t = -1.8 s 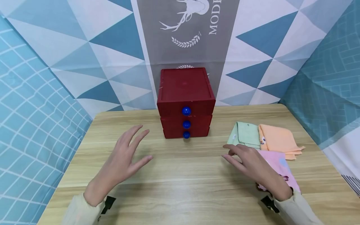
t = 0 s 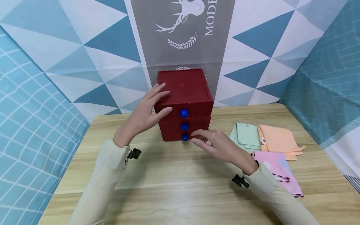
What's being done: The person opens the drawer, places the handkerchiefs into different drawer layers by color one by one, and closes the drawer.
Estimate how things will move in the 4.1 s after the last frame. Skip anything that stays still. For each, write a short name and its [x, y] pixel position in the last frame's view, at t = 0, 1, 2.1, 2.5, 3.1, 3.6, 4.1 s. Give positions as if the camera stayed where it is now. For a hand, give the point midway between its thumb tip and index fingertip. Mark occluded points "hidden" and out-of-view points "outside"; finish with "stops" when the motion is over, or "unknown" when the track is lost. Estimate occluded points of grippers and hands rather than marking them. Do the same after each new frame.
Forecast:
red top drawer with blue knob: [184, 111] [188, 112] [188, 115] [188, 118] [188, 120] [188, 122] [188, 125]
right hand: [188, 141] [182, 118] [183, 122] [184, 125] [184, 130] [187, 139] [185, 141]

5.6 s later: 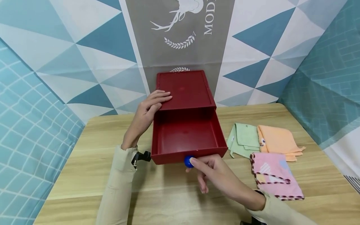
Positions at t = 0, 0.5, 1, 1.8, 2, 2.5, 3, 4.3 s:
pink handkerchief with striped trim: [276, 176] [276, 176] [276, 176] [276, 176] [276, 176] [276, 176] [274, 178] [260, 169]
right hand: [185, 168] [193, 184] [231, 173] [260, 151] [263, 151] [269, 160] [278, 163] [277, 153]

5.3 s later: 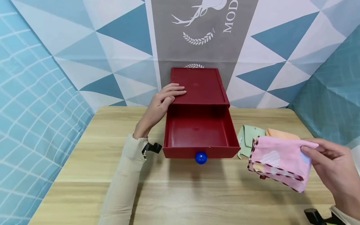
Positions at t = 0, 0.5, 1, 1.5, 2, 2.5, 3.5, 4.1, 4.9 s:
pink handkerchief with striped trim: [281, 161] [285, 148] [275, 136] [245, 111] [227, 106] [210, 117] [208, 125] stops
right hand: [301, 146] [310, 127] [313, 109] [278, 95] [249, 92] [221, 101] [208, 114] [217, 111] [231, 138]

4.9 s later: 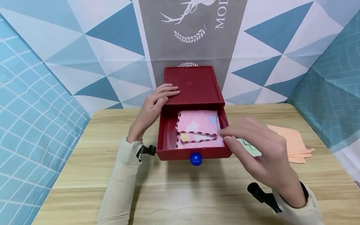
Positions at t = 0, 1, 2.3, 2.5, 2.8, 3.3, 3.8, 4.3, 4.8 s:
red top drawer with blue knob: [195, 148] [195, 148] [196, 147] [195, 144] [196, 142] [195, 136] [194, 124] [193, 118] [192, 112]
right hand: [222, 139] [192, 182] [183, 156] [184, 154] [184, 153] [183, 145] [182, 130] [180, 123] [181, 115]

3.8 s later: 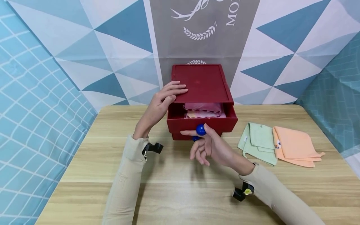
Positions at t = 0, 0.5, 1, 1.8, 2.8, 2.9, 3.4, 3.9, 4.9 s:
red top drawer with blue knob: [202, 123] [201, 117] [200, 111] stops
red middle drawer with blue knob: [194, 136] [194, 136] [194, 136] [194, 136] [199, 126] [199, 126] [199, 128] [200, 129] [199, 134]
right hand: [189, 129] [188, 121] [189, 114] [195, 137] [192, 131] [193, 131] [194, 133] [194, 138] [196, 150]

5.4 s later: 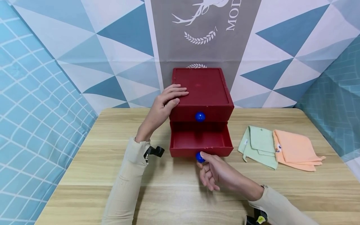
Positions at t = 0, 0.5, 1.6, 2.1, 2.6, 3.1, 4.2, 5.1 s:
red middle drawer with blue knob: [200, 141] [202, 147] [203, 150] stops
orange handkerchief: [296, 149] [296, 149] [296, 149] [296, 149] [296, 149] [296, 149] hidden [318, 146]
right hand: [197, 163] [200, 176] [217, 191] [248, 167] [275, 131] [292, 126] unknown

